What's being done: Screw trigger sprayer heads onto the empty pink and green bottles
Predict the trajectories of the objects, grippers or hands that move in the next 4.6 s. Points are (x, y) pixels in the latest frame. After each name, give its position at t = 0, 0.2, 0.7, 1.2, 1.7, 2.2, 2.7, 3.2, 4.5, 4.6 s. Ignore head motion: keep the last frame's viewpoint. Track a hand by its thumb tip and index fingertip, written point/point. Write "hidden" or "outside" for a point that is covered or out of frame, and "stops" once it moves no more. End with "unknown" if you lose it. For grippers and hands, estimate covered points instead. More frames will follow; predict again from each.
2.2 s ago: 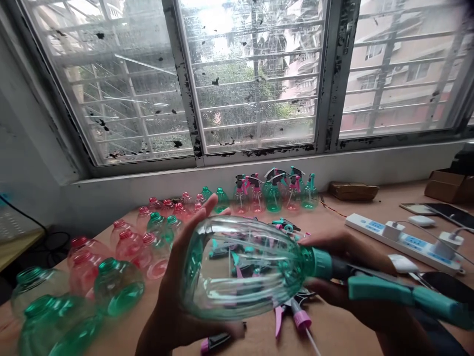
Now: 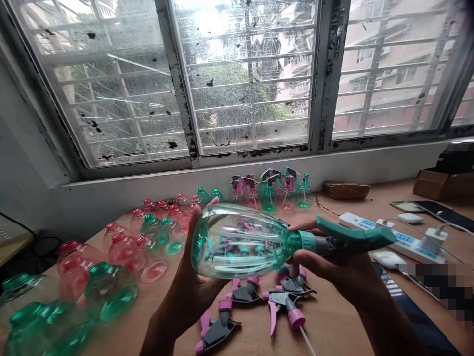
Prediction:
clear green plastic bottle: (239, 242) (239, 244) (236, 252) (235, 251) (236, 247) (236, 247) (237, 252) (238, 245) (237, 240) (237, 241)
teal and grey trigger sprayer head: (342, 240) (340, 245) (348, 247) (345, 254) (340, 249) (346, 251) (349, 248) (347, 245) (346, 255) (349, 255)
left hand: (240, 268)/(196, 208) (242, 286)/(202, 209) (241, 290)/(186, 212) (241, 288)/(192, 210) (243, 281)/(190, 210) (243, 276)/(186, 210) (244, 288)/(187, 211) (240, 274)/(190, 213) (234, 268)/(198, 211) (236, 270)/(194, 212)
right hand: (287, 255)/(294, 246) (283, 259)/(288, 242) (284, 263)/(288, 242) (281, 262)/(285, 246) (279, 258)/(284, 241) (284, 261)/(287, 245) (286, 263)/(288, 244) (285, 260)/(288, 240) (281, 264)/(288, 242) (281, 265)/(288, 241)

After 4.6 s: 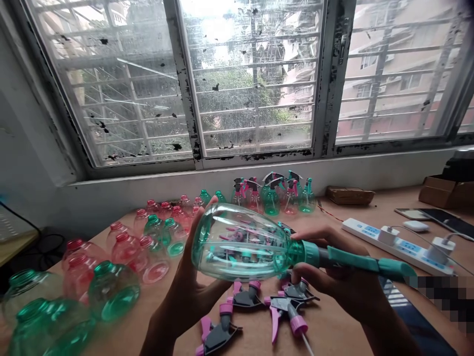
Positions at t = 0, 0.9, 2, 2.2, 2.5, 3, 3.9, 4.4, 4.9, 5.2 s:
clear green plastic bottle: (241, 243) (238, 246) (238, 242) (239, 241) (235, 244) (239, 235) (247, 228) (245, 228) (246, 226) (245, 231)
teal and grey trigger sprayer head: (353, 261) (351, 261) (361, 264) (358, 264) (354, 274) (351, 264) (362, 248) (368, 254) (356, 251) (346, 259)
left hand: (238, 273)/(199, 213) (243, 275)/(203, 209) (237, 262)/(210, 212) (240, 266)/(213, 213) (231, 284)/(205, 210) (235, 270)/(205, 216) (232, 260)/(208, 228) (231, 255)/(208, 230) (229, 254)/(213, 227) (223, 252)/(213, 238)
right hand: (284, 269)/(292, 245) (283, 271)/(289, 246) (294, 272)/(293, 246) (290, 272)/(293, 247) (284, 280)/(290, 250) (284, 268)/(291, 243) (291, 252)/(297, 234) (296, 254)/(301, 232) (292, 253)/(297, 231) (286, 259)/(294, 239)

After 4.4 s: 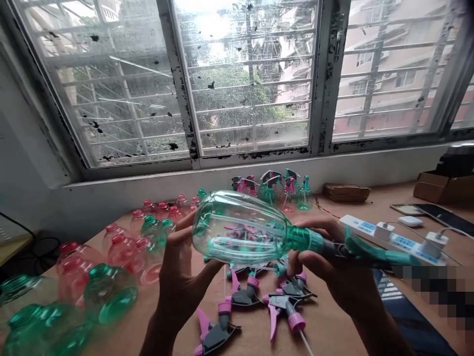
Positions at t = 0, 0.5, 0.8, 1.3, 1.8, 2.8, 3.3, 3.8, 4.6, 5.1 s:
clear green plastic bottle: (241, 227) (242, 226) (240, 231) (236, 234) (240, 238) hidden (249, 260) (313, 219) (314, 207) (309, 209)
teal and grey trigger sprayer head: (363, 251) (351, 249) (342, 257) (334, 257) (337, 242) (341, 245) (343, 246) (330, 186) (311, 184) (312, 185)
left hand: (227, 254)/(203, 231) (225, 253)/(209, 227) (219, 252)/(209, 238) (226, 259)/(207, 232) (222, 267)/(205, 241) (232, 303)/(212, 240) (260, 286)/(244, 236) (203, 284)/(198, 227) (150, 267)/(159, 239) (103, 259)/(101, 243)
right hand: (292, 253)/(297, 230) (288, 251)/(294, 230) (282, 258)/(290, 237) (276, 262)/(284, 250) (290, 248)/(290, 259) unknown

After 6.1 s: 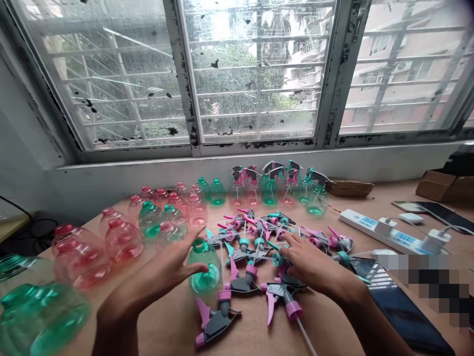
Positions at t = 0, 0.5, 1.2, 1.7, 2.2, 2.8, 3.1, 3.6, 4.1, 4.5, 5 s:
clear green plastic bottle: (203, 265) (212, 256) (220, 243) (223, 242) (227, 248) (243, 233) (244, 220) (249, 217) (253, 219) (249, 214) (244, 217)
teal and grey trigger sprayer head: (283, 260) (273, 251) (292, 215) (290, 221) (271, 240) (308, 239) (314, 239) (329, 241) (340, 240) (332, 230) (324, 234)
left hand: (205, 259)/(206, 227) (216, 267)/(213, 228) (231, 264)/(229, 219) (232, 261)/(232, 221) (236, 269)/(240, 228) (239, 255)/(213, 192) (231, 239)/(223, 209) (232, 239)/(213, 200) (230, 245)/(215, 204) (228, 237)/(213, 201) (235, 246)/(211, 206)
right hand: (293, 266)/(279, 257) (281, 261)/(274, 257) (301, 220)/(285, 210) (295, 223)/(284, 217) (267, 250)/(259, 242) (279, 242)/(281, 230) (282, 241)/(284, 227) (289, 242)/(295, 226) (292, 243)/(300, 227) (287, 236)/(293, 222) (282, 244)/(290, 226)

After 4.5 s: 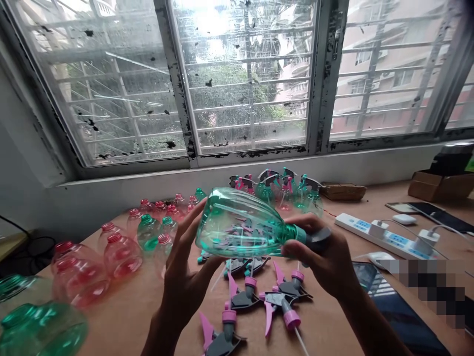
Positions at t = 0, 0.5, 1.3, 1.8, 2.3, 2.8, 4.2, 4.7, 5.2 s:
clear green plastic bottle: (240, 224) (236, 228) (239, 236) (236, 229) (237, 231) (243, 229) (237, 237) (236, 249) (234, 245)
teal and grey trigger sprayer head: (315, 236) (308, 241) (316, 242) (311, 244) (310, 243) (317, 241) (314, 247) (312, 252) (305, 250)
left hand: (222, 248)/(206, 214) (228, 256)/(204, 219) (215, 250)/(198, 224) (222, 246)/(201, 218) (222, 252)/(203, 219) (222, 253)/(210, 223) (232, 269)/(203, 227) (240, 299)/(199, 212) (238, 282)/(208, 209)
right hand: (278, 244)/(282, 230) (273, 251)/(279, 234) (291, 251)/(288, 236) (274, 256)/(281, 238) (275, 257)/(281, 239) (280, 254)/(285, 237) (279, 256)/(285, 238) (275, 267)/(282, 246) (272, 263)/(278, 243)

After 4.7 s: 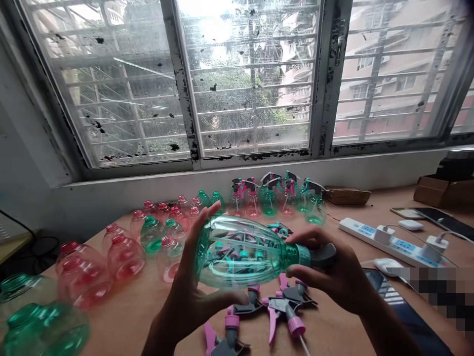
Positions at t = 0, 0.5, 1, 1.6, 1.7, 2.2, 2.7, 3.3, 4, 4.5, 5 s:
teal and grey trigger sprayer head: (318, 256) (311, 254) (313, 253) (317, 252) (314, 253) (311, 254) (312, 257) (310, 253) (310, 252) (312, 252) (313, 249)
left hand: (245, 303)/(205, 213) (243, 285)/(213, 211) (245, 283)/(213, 210) (233, 270)/(199, 219) (243, 283)/(201, 211) (243, 287)/(206, 210) (240, 302)/(200, 214) (233, 278)/(198, 216) (231, 272)/(196, 213) (225, 267)/(198, 215) (227, 273)/(199, 217)
right hand: (281, 271)/(287, 249) (277, 267)/(283, 247) (278, 265)/(282, 248) (284, 262)/(285, 248) (279, 263)/(283, 249) (274, 269)/(281, 251) (276, 273)/(281, 250) (275, 269)/(279, 248) (276, 265)/(279, 248) stops

